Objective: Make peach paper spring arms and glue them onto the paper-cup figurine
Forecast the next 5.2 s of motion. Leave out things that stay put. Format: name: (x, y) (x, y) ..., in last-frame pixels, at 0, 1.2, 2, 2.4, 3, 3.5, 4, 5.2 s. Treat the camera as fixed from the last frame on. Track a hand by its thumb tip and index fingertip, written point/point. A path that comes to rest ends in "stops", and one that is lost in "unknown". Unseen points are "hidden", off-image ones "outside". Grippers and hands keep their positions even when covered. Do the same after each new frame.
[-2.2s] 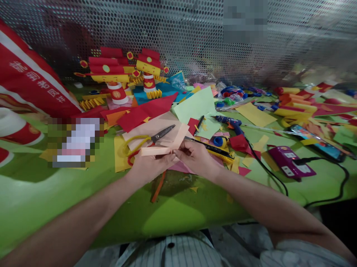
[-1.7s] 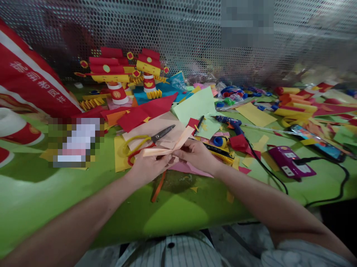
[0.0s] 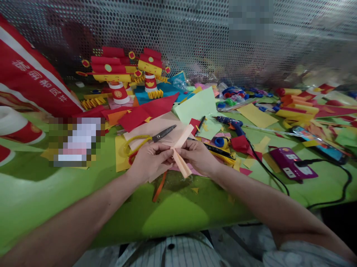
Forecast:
peach folded paper spring: (175, 151) (175, 152) (176, 150) (174, 152) (172, 154) (171, 156) stops
left hand: (177, 151)/(175, 154) (177, 159)/(175, 151) (174, 157)/(175, 146) (175, 156)/(174, 159) (176, 153)/(172, 156) (175, 152)/(171, 156) (177, 152)/(172, 157) (180, 161)/(180, 159)
right hand: (175, 150)/(173, 152) (180, 154)/(178, 154) (182, 153)/(181, 153) (172, 157)/(173, 159) (179, 155)/(169, 154) (179, 156)/(171, 152) (177, 157)/(172, 154) (173, 161)/(177, 161)

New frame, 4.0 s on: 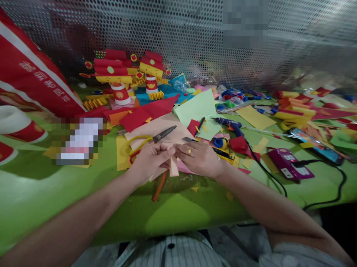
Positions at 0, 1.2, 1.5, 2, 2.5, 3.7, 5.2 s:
peach folded paper spring: (172, 156) (170, 157) (171, 158) (173, 154) (171, 155) (174, 151) (174, 149)
left hand: (178, 151)/(172, 156) (181, 161)/(180, 159) (177, 163)/(180, 161) (178, 153)/(179, 153) (175, 149)/(177, 151) (177, 152)/(178, 153) (178, 153)/(175, 159)
right hand: (178, 156)/(172, 154) (173, 160)/(177, 160) (174, 160)/(178, 161) (174, 154)/(178, 155) (176, 156)/(173, 159) (175, 154)/(182, 150) (174, 153)/(176, 148)

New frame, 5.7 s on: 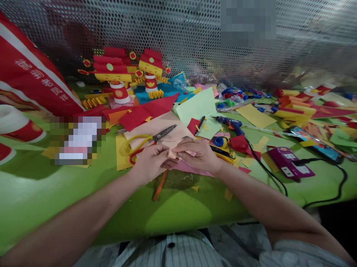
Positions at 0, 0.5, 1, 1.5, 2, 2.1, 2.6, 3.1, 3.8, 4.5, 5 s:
peach folded paper spring: (172, 154) (173, 155) (174, 155) (174, 156) (174, 153) (174, 149) (174, 148) (188, 134) (199, 127) (196, 129) (195, 132)
scissors with yellow and red handles: (152, 139) (152, 139) (152, 139) (152, 139) (152, 139) (152, 139) (152, 139) (153, 140) (163, 139) (168, 146) (168, 148)
left hand: (174, 153)/(175, 157) (173, 154)/(176, 157) (179, 155)/(178, 156) (180, 156)/(177, 157) (176, 152)/(175, 154) (173, 145)/(174, 154) (177, 153)/(174, 156) (150, 150)/(144, 144) (152, 148)/(159, 133) (165, 149)/(166, 143) (166, 147)/(168, 148)
right hand: (180, 153)/(172, 155) (181, 154)/(172, 154) (182, 153)/(173, 157) (183, 153)/(174, 154) (175, 154)/(174, 154) (175, 149)/(174, 150) (173, 155)/(172, 148) (187, 135)/(188, 134) (199, 125)/(200, 124) (195, 135)/(196, 133) (195, 137)/(195, 137)

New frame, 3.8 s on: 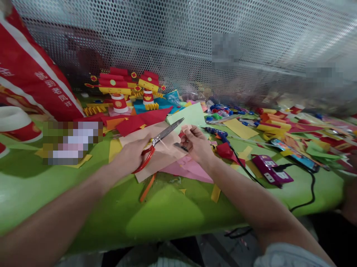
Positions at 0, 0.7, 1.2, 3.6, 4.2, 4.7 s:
peach folded paper spring: (185, 132) (181, 133) (181, 135) (176, 138) (182, 135) (180, 137)
scissors with yellow and red handles: (154, 142) (158, 148) (157, 150) (152, 142) (155, 145) (156, 148)
left hand: (143, 150)/(152, 138) (155, 151)/(158, 147) (155, 148)/(159, 152) (152, 151)/(156, 142) (146, 153)/(151, 137) (149, 155)/(154, 140)
right hand: (185, 130)/(187, 131) (180, 137)/(183, 137) (180, 139)/(181, 140) (176, 137)/(176, 138) (181, 135)/(183, 136) (180, 139)/(179, 138)

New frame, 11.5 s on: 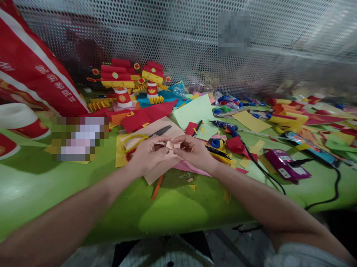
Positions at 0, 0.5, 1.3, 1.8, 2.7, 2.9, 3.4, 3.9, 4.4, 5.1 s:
peach folded paper spring: (172, 146) (171, 145) (172, 148) (171, 148) (168, 149) (168, 149) (169, 149) (170, 148) (170, 149) (165, 137)
left hand: (171, 149)/(173, 142) (175, 151)/(174, 141) (173, 150)/(175, 142) (175, 152)/(173, 149) (169, 150)/(170, 146) (169, 148)/(170, 145) (172, 150)/(171, 145) (172, 147)/(173, 142) (176, 155)/(178, 147) (166, 143)/(165, 140)
right hand: (174, 151)/(172, 144) (171, 149)/(171, 146) (176, 146)/(171, 148) (173, 146)/(172, 150) (175, 150)/(168, 151) (176, 150)/(167, 152) (175, 150)/(168, 149) (172, 150)/(169, 146) (173, 148)/(169, 149) (229, 120)/(232, 124)

